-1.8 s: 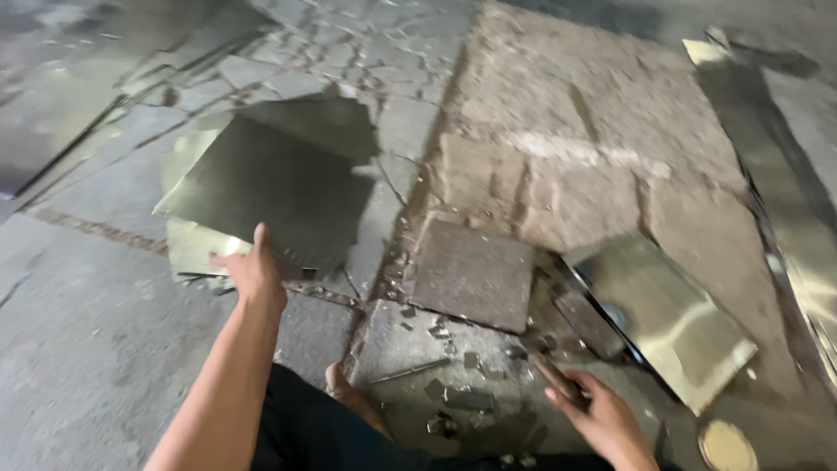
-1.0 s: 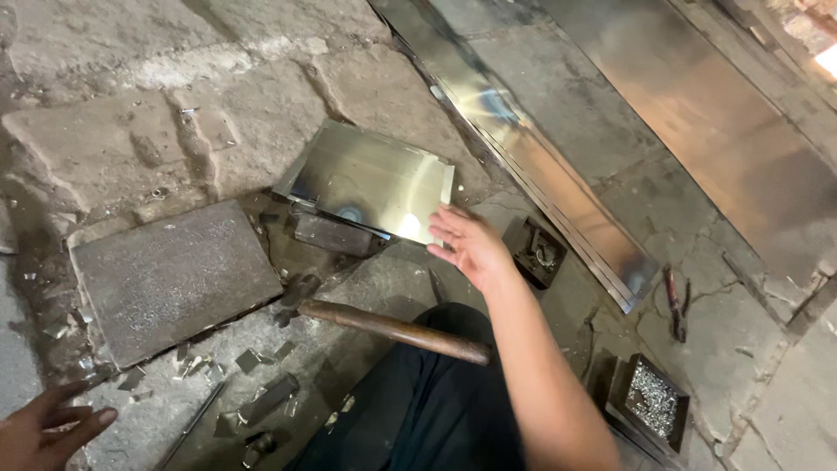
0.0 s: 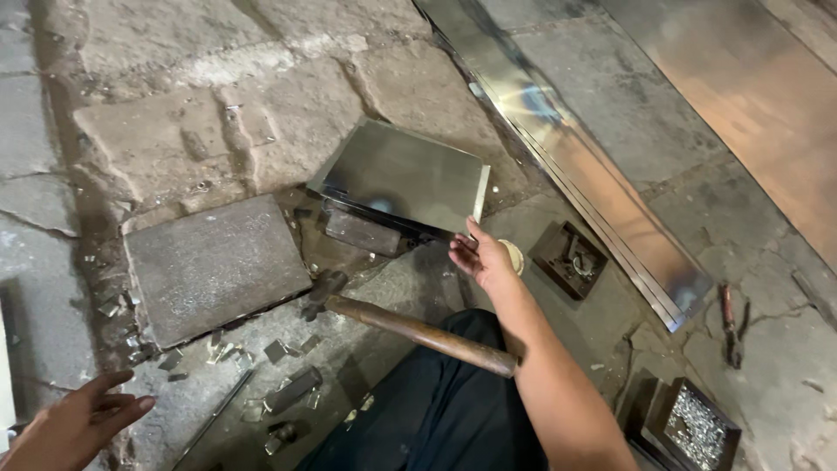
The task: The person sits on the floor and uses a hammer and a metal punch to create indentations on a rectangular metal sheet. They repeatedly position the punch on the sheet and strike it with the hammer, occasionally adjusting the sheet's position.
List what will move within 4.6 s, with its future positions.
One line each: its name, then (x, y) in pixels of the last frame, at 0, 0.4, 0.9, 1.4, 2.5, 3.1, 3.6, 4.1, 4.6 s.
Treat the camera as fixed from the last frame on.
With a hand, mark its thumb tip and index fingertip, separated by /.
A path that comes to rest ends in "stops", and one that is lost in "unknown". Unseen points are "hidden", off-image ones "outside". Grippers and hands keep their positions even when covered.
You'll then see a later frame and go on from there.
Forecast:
rectangular metal sheet with scribed lines: (405, 178) (421, 176) (213, 158) (184, 212) stops
ball-peen hammer with wooden handle: (408, 330) (408, 330) (408, 330) (405, 321) (399, 318) (393, 311) (398, 309) (403, 310) (206, 256)
thick flat steel chisel punch: (294, 389) (294, 389) (294, 389) (294, 389) (155, 264) (147, 272) (146, 269) (147, 270) (156, 272)
left hand: (153, 399)/(122, 380) (135, 372)/(121, 351) (82, 296)/(99, 277) (217, 364)/(193, 351) (153, 254)/(158, 250) (174, 272)/(155, 262) (173, 272)/(156, 265) (174, 273)/(155, 261) (180, 279)/(170, 264)
right hand: (470, 221)/(464, 235) (477, 224)/(474, 220) (391, 197)/(389, 190) (381, 345)/(394, 293) (360, 322)/(388, 299) (360, 318)/(393, 299) (361, 317)/(395, 298) (396, 325)/(414, 302) (294, 303)/(283, 313)

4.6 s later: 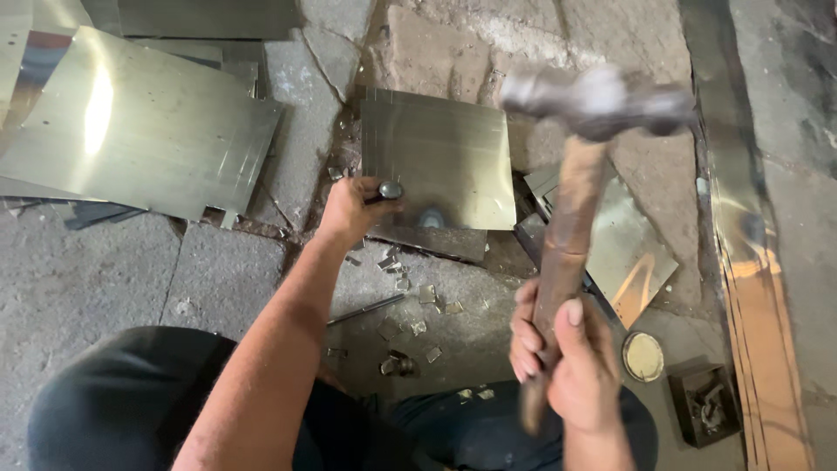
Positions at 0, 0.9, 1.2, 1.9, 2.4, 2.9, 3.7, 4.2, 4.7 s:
rectangular metal sheet with scribed lines: (437, 160) (437, 160) (437, 160) (437, 172) (428, 177) (429, 175) (429, 175) (427, 166) (431, 166)
ball-peen hammer with wooden handle: (568, 235) (472, 313) (495, 331) (495, 338) (487, 336) (488, 336) (486, 335) (480, 321) (492, 242)
thick flat steel chisel punch: (386, 194) (379, 192) (360, 306) (367, 336) stops
left hand: (396, 210)/(396, 194) (394, 198)/(384, 186) (388, 309)/(379, 294) (388, 224)/(377, 201) (391, 217)/(364, 214) (392, 230)/(367, 222) (389, 216)/(379, 216) (382, 177)/(359, 187) (376, 190)/(308, 120)
right hand: (572, 309)/(525, 305) (476, 302)/(463, 331) (484, 316)/(471, 340) (461, 321)/(462, 344) (456, 321)/(456, 344) (454, 322)/(456, 345) (456, 320)/(457, 340) (461, 310)/(459, 333) (501, 256)/(500, 289)

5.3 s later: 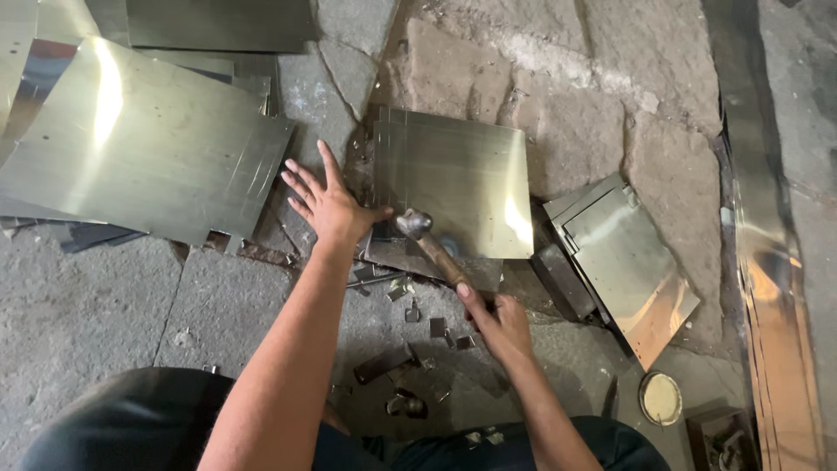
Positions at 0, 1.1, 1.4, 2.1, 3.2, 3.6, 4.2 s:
rectangular metal sheet with scribed lines: (451, 183) (451, 183) (451, 183) (451, 183) (451, 183) (452, 207) (474, 257)
ball-peen hammer with wooden handle: (468, 290) (504, 361) (489, 360) (493, 358) (538, 405) (563, 445) (559, 450)
thin steel rod punch: (374, 280) (348, 260) (382, 210) (377, 204) (344, 207) (361, 226) (423, 351)
left hand: (392, 216)/(316, 140) (347, 277)/(340, 261) (385, 226)/(378, 197) (388, 220)/(375, 199) (366, 206)/(346, 221) (383, 241)/(370, 252) (454, 344)/(439, 340)
right hand: (461, 291)/(471, 320) (509, 348)/(495, 373) (487, 341)/(480, 366) (486, 337)/(477, 364) (520, 416)/(541, 425) (512, 388)/(512, 369) (536, 345)/(519, 337)

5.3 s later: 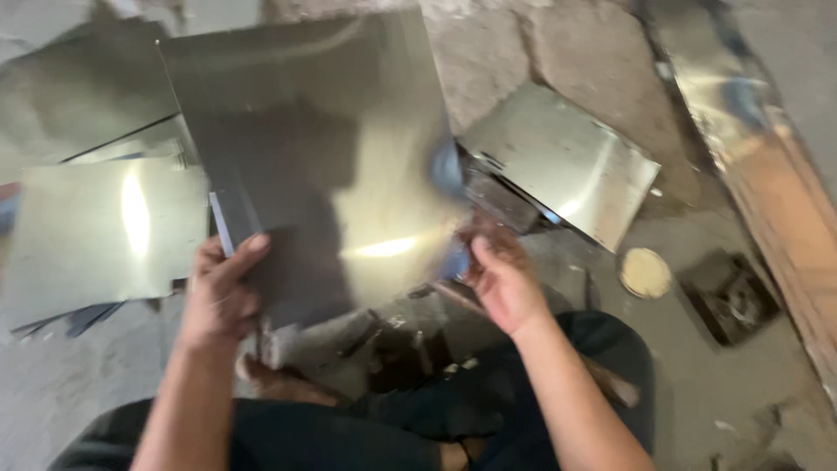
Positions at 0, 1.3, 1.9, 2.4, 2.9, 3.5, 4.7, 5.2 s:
rectangular metal sheet with scribed lines: (314, 164) (275, 201) stops
ball-peen hammer with wooden handle: (468, 301) (468, 301) (509, 330) (509, 333) (500, 329) (501, 323) (443, 303) (459, 302)
thick flat steel chisel punch: (349, 336) (349, 336) (358, 324) (340, 203) (357, 208) (360, 209) (366, 218) (355, 210)
thin steel rod punch: (225, 235) (329, 302) (328, 315) (328, 328) stops
left hand: (267, 238)/(271, 239) (337, 307)/(316, 322) (373, 331)/(355, 316) (359, 210)/(353, 197) (369, 217)/(362, 209) (369, 222)/(365, 213) (371, 226)/(360, 216) (370, 224)/(366, 213)
right hand: (479, 246)/(473, 219) (432, 293)/(439, 268) (459, 331)/(481, 291) (454, 330)/(473, 290) (453, 326)/(473, 293) (489, 336)/(513, 325) (449, 282)/(448, 320) (459, 276)/(457, 314)

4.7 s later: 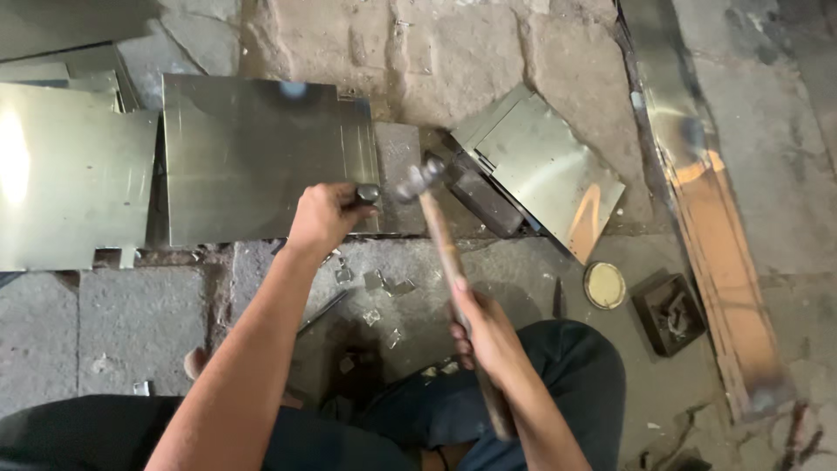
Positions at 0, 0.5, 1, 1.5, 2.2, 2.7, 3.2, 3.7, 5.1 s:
ball-peen hammer with wooden handle: (462, 298) (467, 298) (465, 297) (467, 288) (467, 291) (452, 271) hidden hidden (486, 313)
thick flat steel chisel punch: (364, 196) (360, 187) (362, 189) (366, 189) (364, 274) hidden hidden hidden (379, 327)
left hand: (373, 206)/(362, 193) (374, 204)/(371, 191) (374, 205)/(370, 189) (378, 206)/(370, 191) (366, 269)/(360, 257) (373, 229)/(365, 181) (409, 216)/(396, 207) (415, 242)/(411, 216) (391, 246)/(386, 226)
right hand: (463, 278)/(452, 315) (468, 272)/(456, 309) (464, 271)/(454, 308) (476, 278)/(456, 316) (465, 273)/(460, 312) (443, 275)/(443, 289) (377, 223)/(391, 236) unknown

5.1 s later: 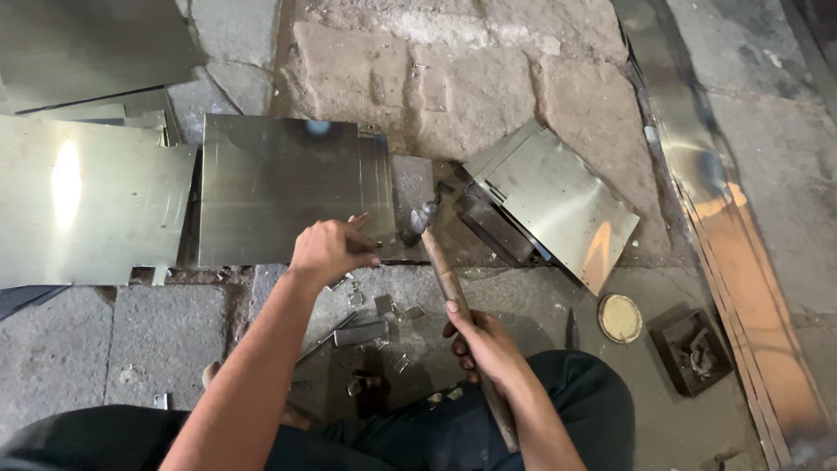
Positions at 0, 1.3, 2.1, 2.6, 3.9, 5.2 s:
ball-peen hammer with wooden handle: (463, 321) (457, 320) (457, 316) (458, 315) (459, 315) (507, 247)
left hand: (375, 257)/(371, 239) (366, 234)/(361, 216) (374, 247)/(365, 234) (372, 240)/(361, 222) (371, 239)/(364, 212) (372, 231)/(306, 159)
right hand: (450, 304)/(450, 338) (445, 302)/(444, 336) (445, 301)/(444, 335) (444, 301)/(443, 334) (444, 299)/(444, 333) (523, 266)/(508, 289)

